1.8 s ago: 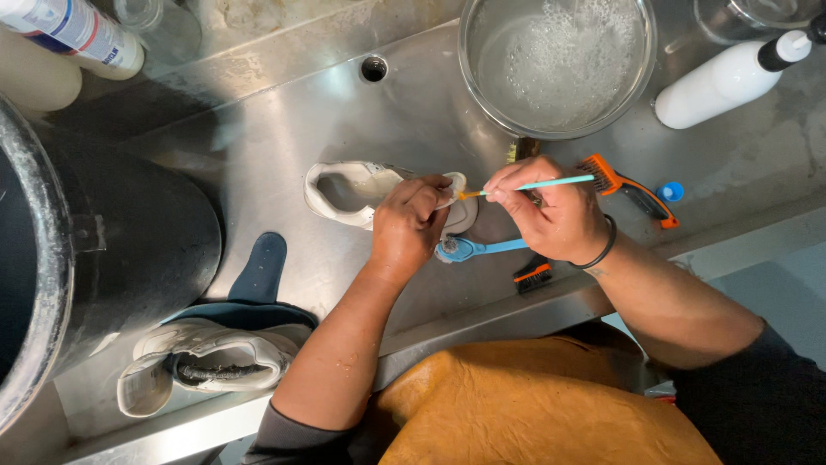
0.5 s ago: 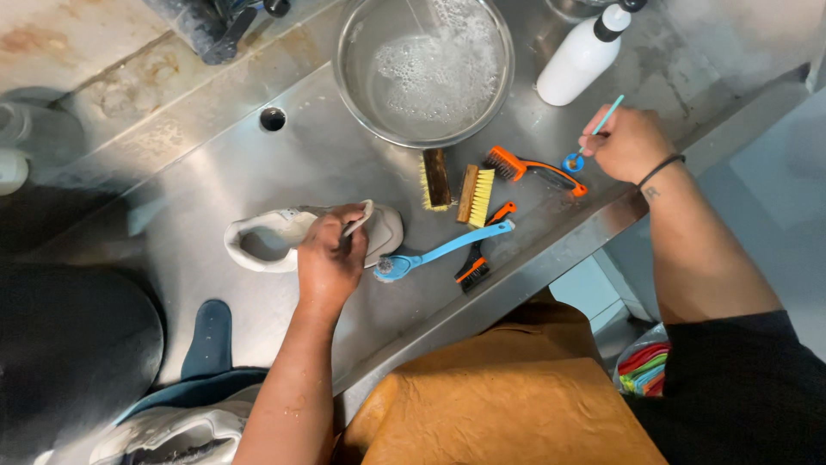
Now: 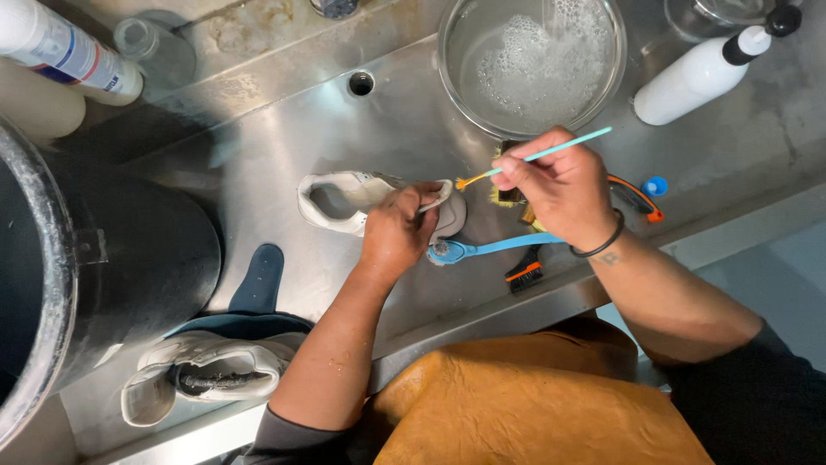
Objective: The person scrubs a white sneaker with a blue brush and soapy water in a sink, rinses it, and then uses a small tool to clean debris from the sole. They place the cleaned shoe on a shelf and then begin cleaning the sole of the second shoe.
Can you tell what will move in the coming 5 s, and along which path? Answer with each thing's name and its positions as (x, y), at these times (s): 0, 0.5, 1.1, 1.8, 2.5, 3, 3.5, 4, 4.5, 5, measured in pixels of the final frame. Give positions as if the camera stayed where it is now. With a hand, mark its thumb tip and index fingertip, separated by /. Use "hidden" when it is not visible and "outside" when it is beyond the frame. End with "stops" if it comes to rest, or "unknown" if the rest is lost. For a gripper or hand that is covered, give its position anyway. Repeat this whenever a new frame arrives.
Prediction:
thin teal paintbrush: (533, 158) (518, 175) (617, 133) (637, 152) (653, 168) stops
dark wooden brush with yellow bristles: (505, 181) (505, 181) (505, 181) (505, 181) (505, 181) (487, 196) (502, 86) (378, 163) (394, 143) (364, 141)
left hand: (441, 212)/(438, 209) (443, 212)/(438, 209) (432, 208)/(428, 205) (425, 203)/(426, 187) (412, 200)/(413, 184) (405, 202)/(410, 194) (398, 209)/(405, 184) (384, 202)/(390, 185) (377, 206)/(387, 191) (385, 211)/(390, 186)
right hand: (508, 173)/(517, 166) (489, 184)/(495, 180) (597, 160)/(606, 151) (564, 82)/(556, 91) (455, 178)/(452, 178) (494, 235)/(483, 202) (490, 118)/(503, 81) (391, 189)/(393, 150) (406, 175)/(408, 136) (393, 168)/(396, 131)

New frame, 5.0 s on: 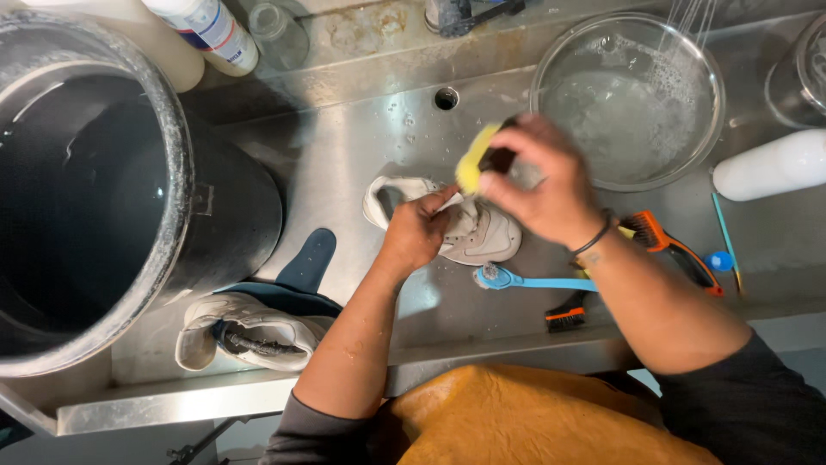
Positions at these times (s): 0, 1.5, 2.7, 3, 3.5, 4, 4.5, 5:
white sneaker with black sole: (445, 223) (436, 221) (439, 224) (437, 238) (405, 146) (416, 139) (421, 148) (461, 163)
dark wooden brush with yellow bristles: (485, 155) (570, 100) (571, 210) (571, 244) stops
left hand: (452, 219)/(462, 197) (436, 226)/(440, 197) (465, 260)/(437, 225) (455, 231)/(425, 245) (366, 165)/(402, 172) (379, 171)/(419, 167) (385, 177)/(430, 163) (414, 178)/(450, 193)
right hand: (480, 183)/(493, 148) (565, 120)/(581, 93) (504, 236)/(499, 213) (513, 195)/(510, 184) (499, 165)/(447, 188) (463, 157)/(439, 162) (452, 152)/(434, 158) (512, 128)/(494, 171)

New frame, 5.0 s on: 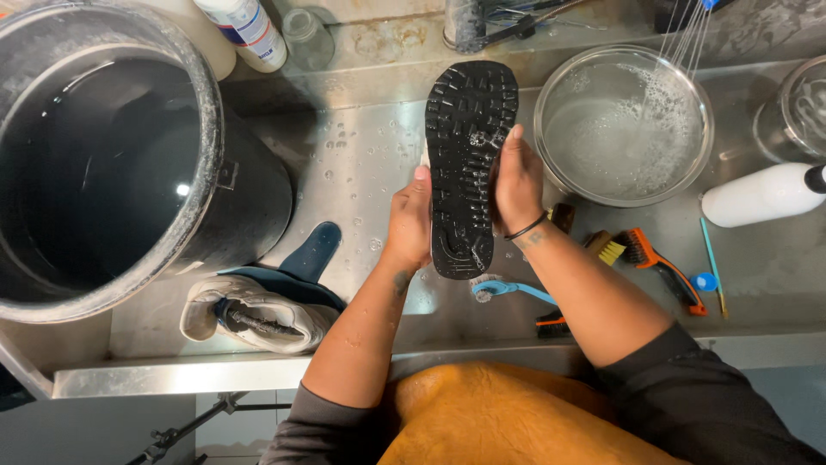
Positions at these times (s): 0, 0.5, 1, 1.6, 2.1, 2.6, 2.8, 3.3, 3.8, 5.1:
white sneaker with black sole: (467, 168) (446, 162) (438, 181) (457, 181) (464, 173) (439, 174) (436, 180) (487, 169) (508, 171) (485, 174)
left hand: (423, 177)/(455, 194) (419, 159)/(444, 176) (410, 167)/(429, 182) (450, 188)/(451, 207) (422, 176)/(460, 182) (392, 168)/(432, 176) (389, 164)/(430, 171) (417, 166)/(460, 171) (448, 188)/(493, 193) (426, 180)/(472, 188)
right hand: (517, 140)/(497, 179) (613, 105)/(608, 110) (622, 82)/(613, 71) (501, 160)/(496, 149) (538, 144)/(489, 148) (517, 152)/(499, 191) (506, 161)/(501, 198) (557, 137)/(507, 123) (573, 124)/(547, 112) (513, 154)/(499, 159)

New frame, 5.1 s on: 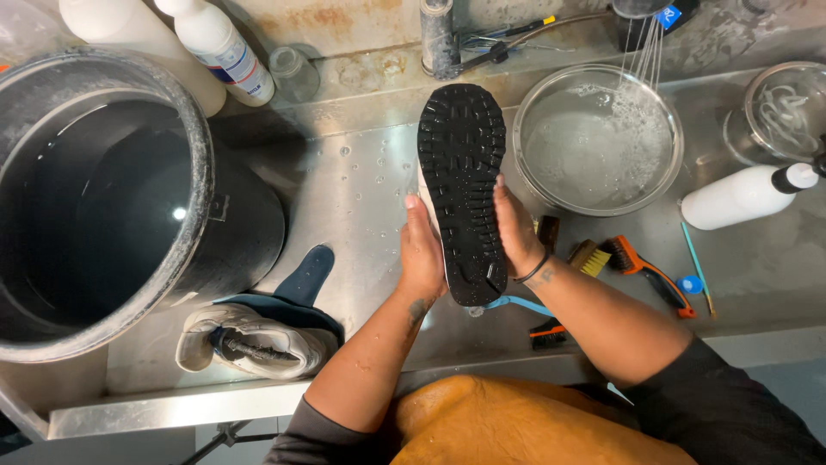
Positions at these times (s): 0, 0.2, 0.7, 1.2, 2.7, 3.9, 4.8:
white sneaker with black sole: (465, 194) (461, 196) (445, 184) (437, 191) (410, 188) (443, 215) (461, 170)
left hand: (408, 203)/(454, 207) (407, 196)/(450, 217) (406, 198)/(450, 187) (387, 181)/(423, 189) (378, 202)/(379, 184) (417, 191)/(454, 194) (398, 197)/(428, 189)
right hand: (486, 175)/(477, 178) (488, 169)/(478, 183) (471, 188)/(455, 182) (468, 189)/(463, 234) (422, 250)/(441, 197) (472, 262)/(458, 208) (481, 202)/(482, 178)

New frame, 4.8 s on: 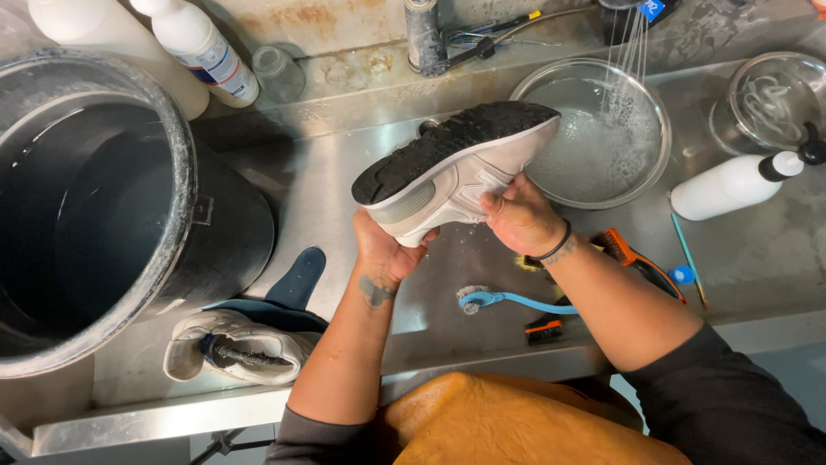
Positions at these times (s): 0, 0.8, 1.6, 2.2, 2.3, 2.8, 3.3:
white sneaker with black sole: (452, 168) (441, 191) (448, 211) (411, 204) (397, 198) (360, 168) (379, 203)
left hand: (389, 196)/(419, 187) (360, 210)/(386, 193) (372, 215)/(394, 209) (356, 231)/(393, 249) (337, 188)/(401, 204) (298, 177)/(380, 174) (319, 207)/(388, 209)
right hand: (473, 199)/(473, 175) (469, 226)/(463, 210) (456, 192)/(451, 174) (430, 170)/(439, 121) (431, 171)/(442, 115) (426, 112)/(382, 226) (423, 203)/(399, 205)

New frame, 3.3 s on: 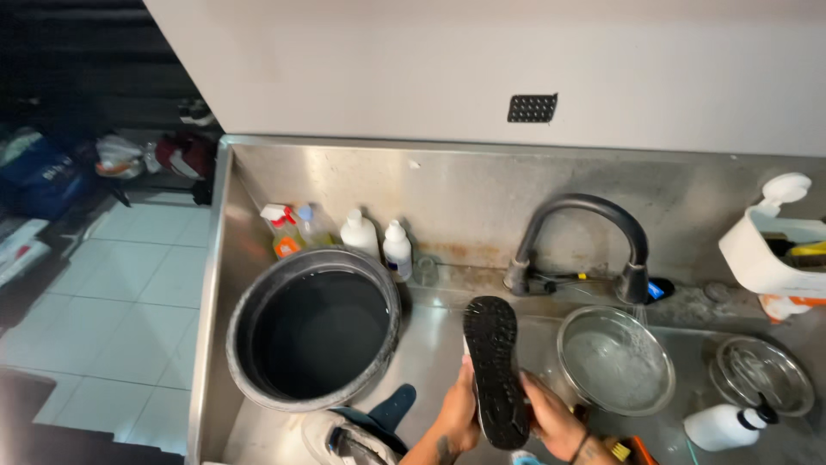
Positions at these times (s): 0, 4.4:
right hand: (522, 378)/(504, 374) (473, 200)/(479, 204)

